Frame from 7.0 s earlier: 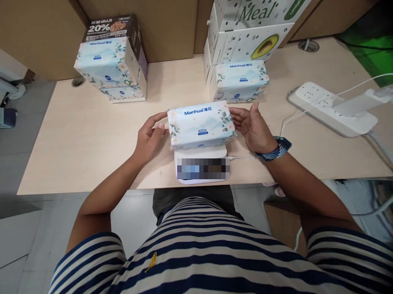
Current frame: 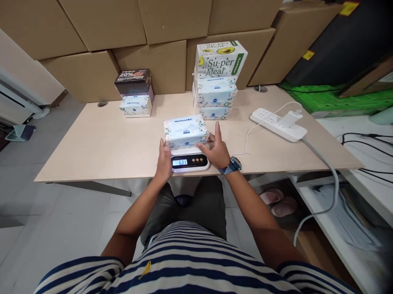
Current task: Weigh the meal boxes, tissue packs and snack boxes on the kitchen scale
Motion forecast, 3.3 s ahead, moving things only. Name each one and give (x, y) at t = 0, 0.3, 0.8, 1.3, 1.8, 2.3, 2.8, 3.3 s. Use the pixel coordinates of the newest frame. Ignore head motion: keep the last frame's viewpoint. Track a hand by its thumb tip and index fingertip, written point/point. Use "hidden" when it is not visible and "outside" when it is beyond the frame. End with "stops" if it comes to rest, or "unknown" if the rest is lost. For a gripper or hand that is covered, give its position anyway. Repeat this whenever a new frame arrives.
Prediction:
left hand: (164, 146)/(162, 136) (161, 148)/(160, 137) (160, 148)/(160, 137) (171, 149)/(161, 137) (208, 183)/(221, 174) (236, 179)/(240, 155) (265, 188)/(263, 160) (237, 192)/(249, 164)
right hand: (196, 145)/(214, 120) (204, 140)/(219, 121) (208, 138)/(211, 125) (211, 137)/(207, 127) (199, 146)/(208, 129) unknown

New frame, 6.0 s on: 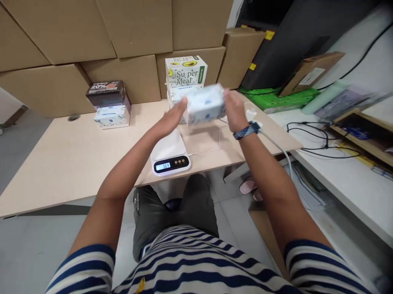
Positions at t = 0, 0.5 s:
Manhua tissue pack: (204, 105) (191, 125)
left hand: (189, 107)/(191, 111) (127, 129)/(129, 132)
right hand: (216, 98)/(212, 100) (194, 123)/(199, 117)

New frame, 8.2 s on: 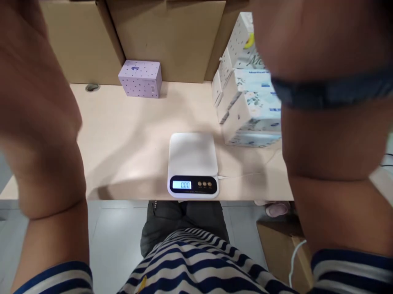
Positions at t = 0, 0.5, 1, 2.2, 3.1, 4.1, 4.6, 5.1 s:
dark brown snack box: hidden (198, 147) (198, 147) (205, 149) (270, 164) (267, 168) stops
purple dotted box: (141, 78) (141, 78) (141, 78) (141, 78) (141, 78) (141, 78) (141, 78) (137, 56)

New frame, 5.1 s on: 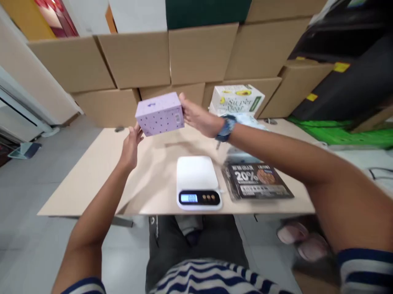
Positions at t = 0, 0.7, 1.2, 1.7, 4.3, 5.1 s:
purple dotted box: (160, 114) (202, 163) (205, 166) (205, 166) (227, 136) (278, 174)
left hand: (129, 126)/(145, 122) (186, 184)/(177, 165) unknown
right hand: (176, 98)/(165, 103) (219, 181)/(218, 153) (224, 189)/(215, 181) (224, 175)/(217, 156) (228, 180)/(223, 147) (287, 193)/(276, 170)

